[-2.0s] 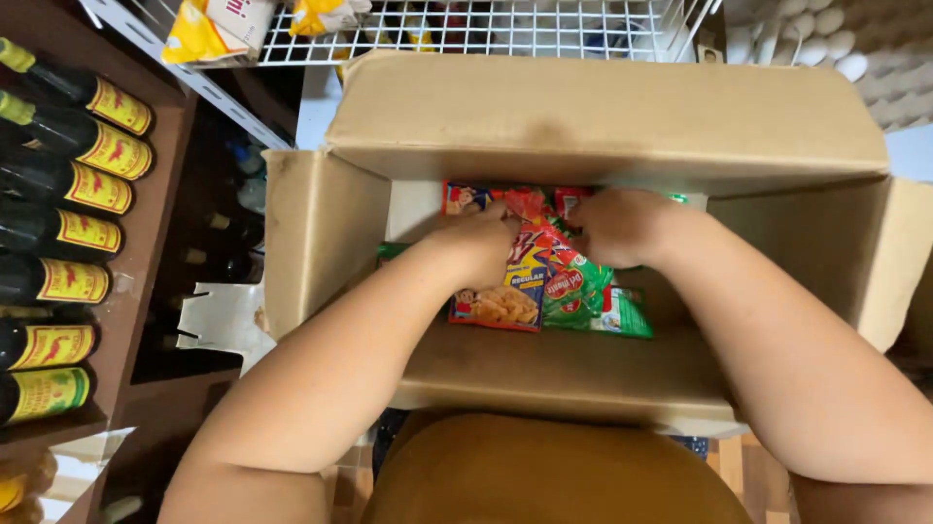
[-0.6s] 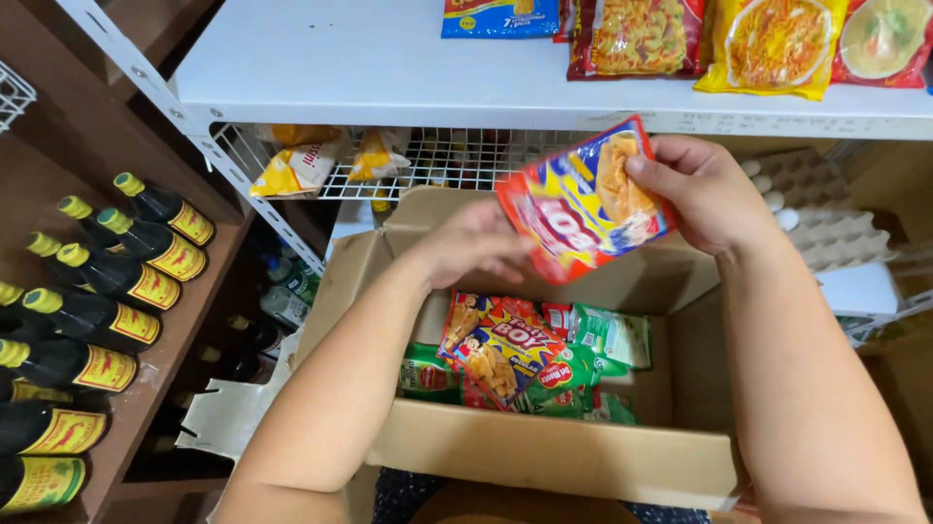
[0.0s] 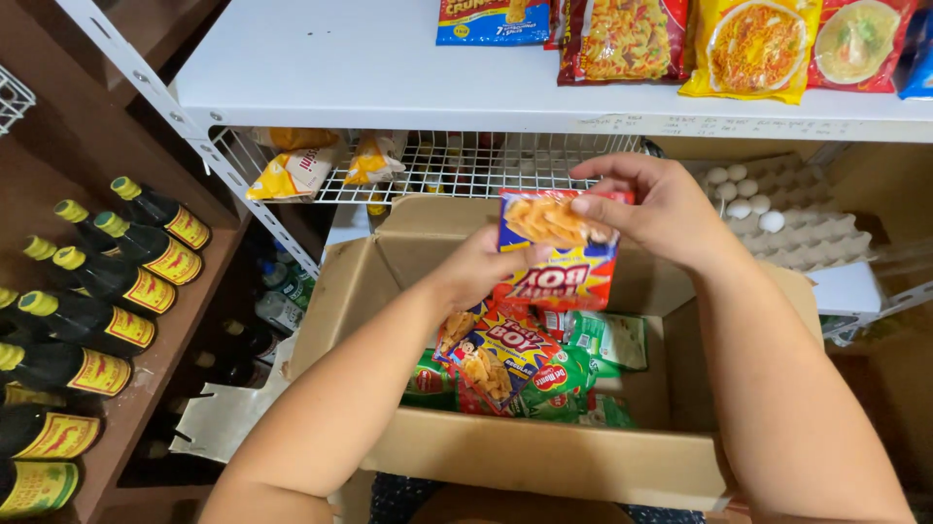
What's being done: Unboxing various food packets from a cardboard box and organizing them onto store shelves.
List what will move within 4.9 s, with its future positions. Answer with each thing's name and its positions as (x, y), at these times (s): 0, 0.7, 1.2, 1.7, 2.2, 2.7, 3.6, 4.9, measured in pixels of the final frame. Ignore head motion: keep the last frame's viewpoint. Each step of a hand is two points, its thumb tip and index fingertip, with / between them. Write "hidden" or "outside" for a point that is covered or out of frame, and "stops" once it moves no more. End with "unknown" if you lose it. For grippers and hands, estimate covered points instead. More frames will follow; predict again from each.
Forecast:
red and blue Tasty Boy packet: (560, 249) (555, 246) (562, 244) (576, 266) (572, 180) (544, 205) (565, 202) (507, 78)
left hand: (544, 251)/(559, 237) (531, 210)/(551, 212) (546, 269)/(557, 243) (546, 284)/(559, 260) (534, 216)/(538, 202) (512, 191)/(522, 182) (540, 243)/(546, 215) (474, 117)/(463, 76)
right hand: (578, 206)/(574, 181) (585, 221)/(583, 213) (595, 221)/(583, 213) (586, 265)/(570, 250) (598, 183)/(583, 160) (571, 206)/(557, 191) (609, 166)/(588, 168) (550, 144)/(556, 71)

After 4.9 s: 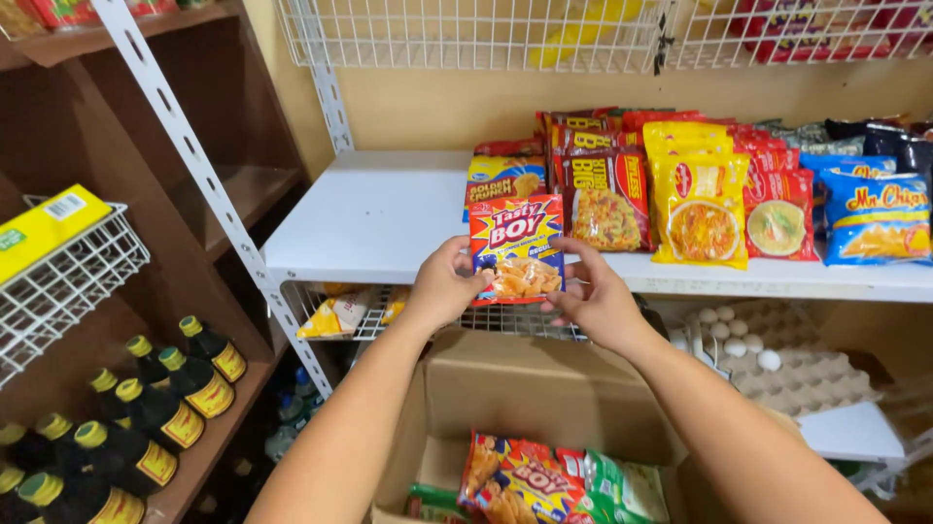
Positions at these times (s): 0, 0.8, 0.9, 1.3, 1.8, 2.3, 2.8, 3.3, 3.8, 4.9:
red and blue Tasty Boy packet: (516, 250) (501, 212) stops
red and blue Tasty Boy packet: (528, 489) (528, 489) (528, 489) (528, 489) (528, 489) (528, 489) (528, 489) (507, 449) (541, 373) (526, 371)
left hand: (491, 275)/(483, 246) (488, 238)/(489, 218) (488, 240)/(488, 220) (482, 235)/(485, 218) (477, 226)/(483, 216) (518, 316)/(520, 309) (489, 457)/(491, 442) (486, 465)/(488, 445) (533, 396)/(539, 388) (530, 371)/(527, 367)
right hand: (551, 297)/(552, 246) (529, 247)/(528, 244) (527, 246)/(532, 248) (523, 245)/(528, 244) (513, 238)/(515, 226) (540, 300)/(532, 285) (555, 444)/(550, 431) (542, 472)/(545, 454) (594, 369)/(586, 362) (566, 367)/(563, 362)

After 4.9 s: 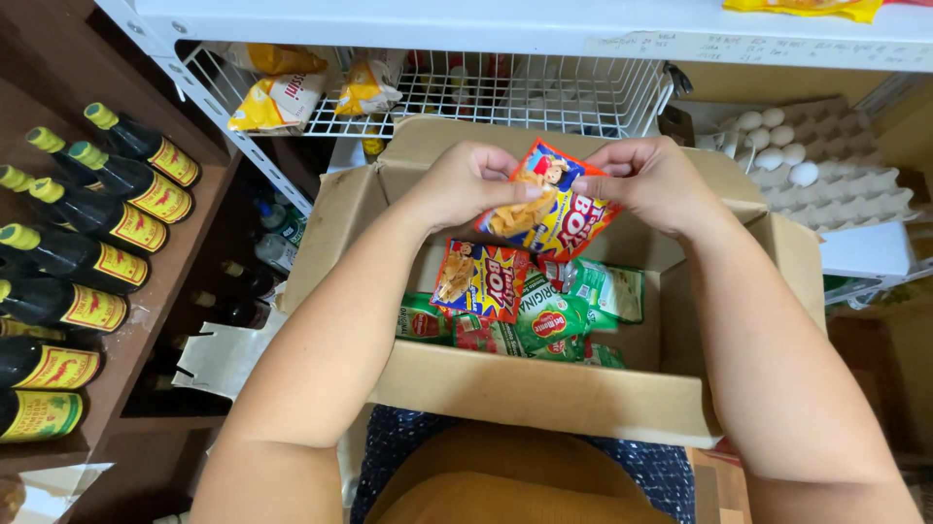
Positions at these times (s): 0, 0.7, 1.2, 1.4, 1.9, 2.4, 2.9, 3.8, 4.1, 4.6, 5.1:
red and blue Tasty Boy packet: (547, 201) (552, 189) (556, 194) (556, 194) (547, 171) (565, 171) (572, 212) (554, 140) (557, 153) (547, 132) (524, 22)
left hand: (534, 192)/(530, 186) (527, 168)/(532, 149) (527, 167)/(535, 167) (527, 168)/(537, 166) (520, 160)/(531, 146) (519, 158)/(535, 153) (527, 200)/(543, 217) (522, 159)/(533, 139) (529, 160)/(539, 145) (519, 143)/(525, 123) (482, 67)/outside
right hand: (580, 187)/(577, 180) (584, 170)/(571, 152) (592, 154)/(577, 152) (602, 144)/(588, 157) (582, 183)/(570, 154) (609, 148)/(599, 120) (602, 173)/(596, 122) (588, 169)/(576, 144) (607, 138)/(584, 139) (575, 181)/(566, 152) (576, 86)/(589, 20)

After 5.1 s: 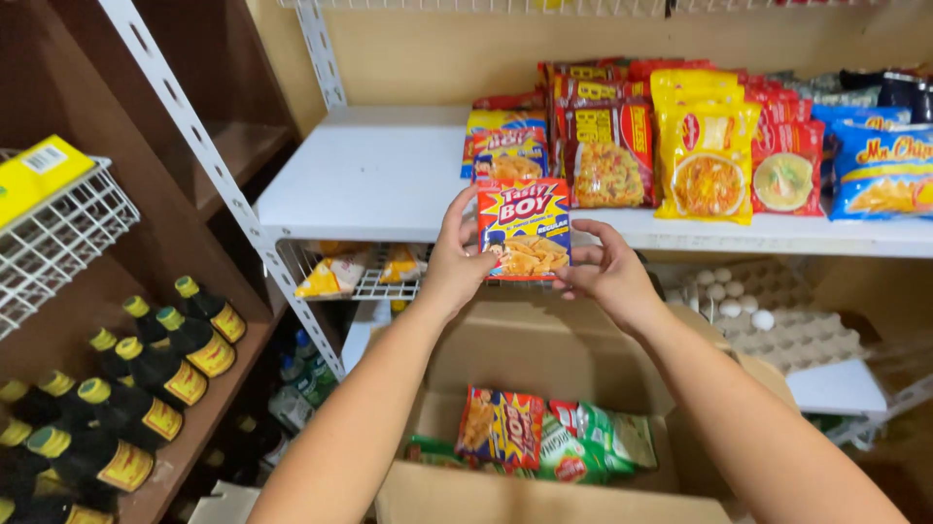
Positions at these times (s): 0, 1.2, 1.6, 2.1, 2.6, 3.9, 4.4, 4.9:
red and blue Tasty Boy packet: (523, 230) (515, 166) (516, 162) (514, 185) stops
red and blue Tasty Boy packet: (500, 426) (500, 426) (500, 426) (500, 426) (500, 426) (570, 421) (579, 347) (580, 349)
left hand: (496, 258)/(474, 189) (513, 193)/(506, 171) (512, 183)/(505, 159) (515, 239)/(523, 214) (536, 390)/(531, 379) (554, 409)/(553, 392) (554, 332)/(553, 325) (550, 326)/(551, 321)
right hand: (563, 269)/(568, 228) (523, 212)/(533, 186) (524, 212)/(534, 181) (535, 269)/(535, 219) (557, 372)/(552, 368) (562, 421)/(559, 396) (596, 333)/(586, 322) (599, 333)/(587, 319)

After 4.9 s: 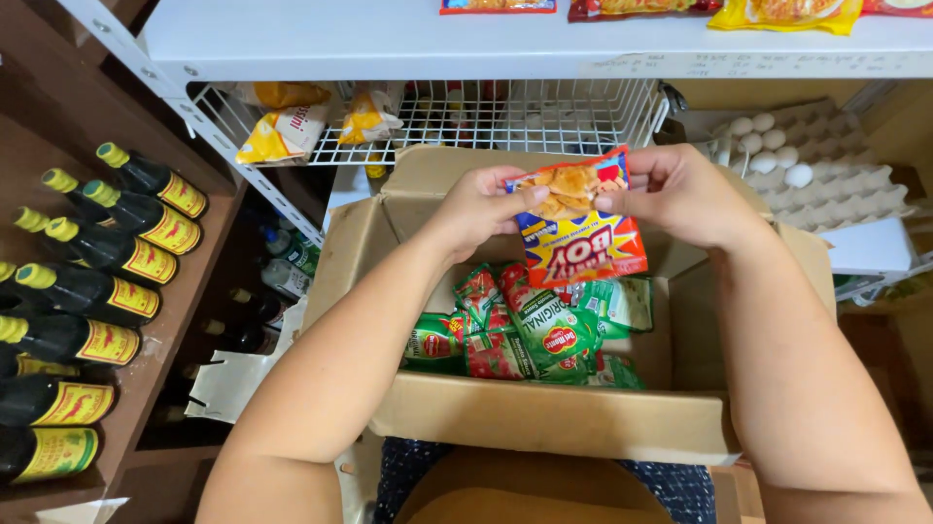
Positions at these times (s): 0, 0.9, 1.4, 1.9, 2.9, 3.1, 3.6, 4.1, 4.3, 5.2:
red and blue Tasty Boy packet: (577, 218) (580, 244) (578, 238) (574, 209) (563, 205) (560, 228) (569, 184) (560, 167) (566, 182) (578, 154)
left hand: (542, 190)/(543, 184) (560, 230)/(564, 234) (557, 243)/(567, 232) (553, 207)/(555, 188) (543, 200)/(547, 184) (539, 214)/(542, 194) (524, 176)/(522, 151) (517, 148)/(521, 131) (533, 184)/(539, 167) (534, 212)/(540, 189)
right hand: (601, 198)/(587, 180) (587, 204)/(579, 197) (589, 234)/(570, 210) (591, 225)/(575, 187) (610, 172)/(607, 163) (582, 215)/(566, 193) (599, 179)/(591, 161) (578, 204)/(565, 177) (582, 192)/(570, 167) (596, 179)/(590, 142)

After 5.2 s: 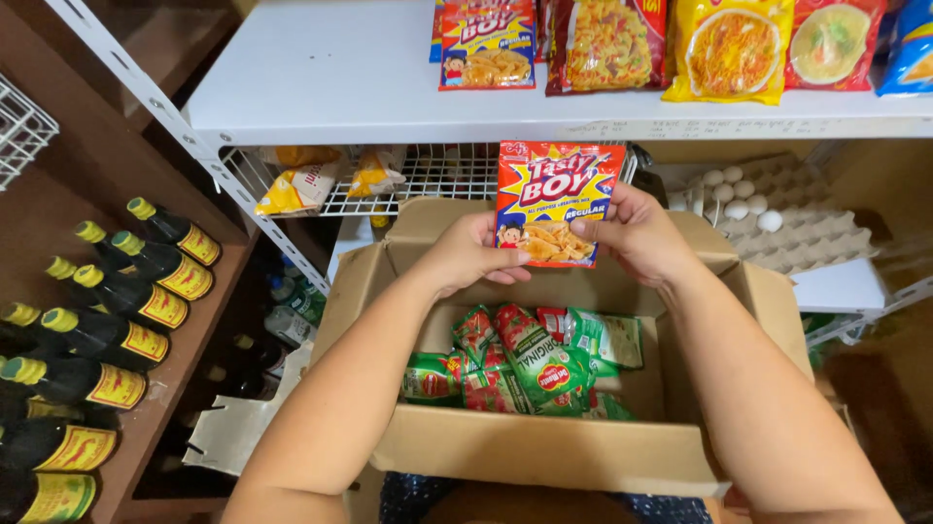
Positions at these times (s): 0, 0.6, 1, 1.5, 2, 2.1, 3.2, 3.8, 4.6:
red and blue Tasty Boy packet: (554, 204) (533, 156) (499, 95) (489, 75) (487, 71) (488, 71) (483, 70) (483, 68) (485, 62)
left hand: (524, 255)/(528, 235) (505, 208)/(498, 174) (475, 152)/(434, 75) (465, 115)/(451, 67) (465, 110)/(452, 66) (464, 109)/(452, 66) (463, 96)/(445, 59) (463, 95)/(452, 63) (457, 88)/(437, 54)
right hand: (576, 225)/(569, 194) (561, 207)/(585, 125) (535, 148)/(533, 96) (515, 113)/(515, 76) (518, 109)/(517, 72) (517, 109)/(517, 70) (511, 103)/(506, 77) (510, 106)/(507, 75) (512, 106)/(511, 70)

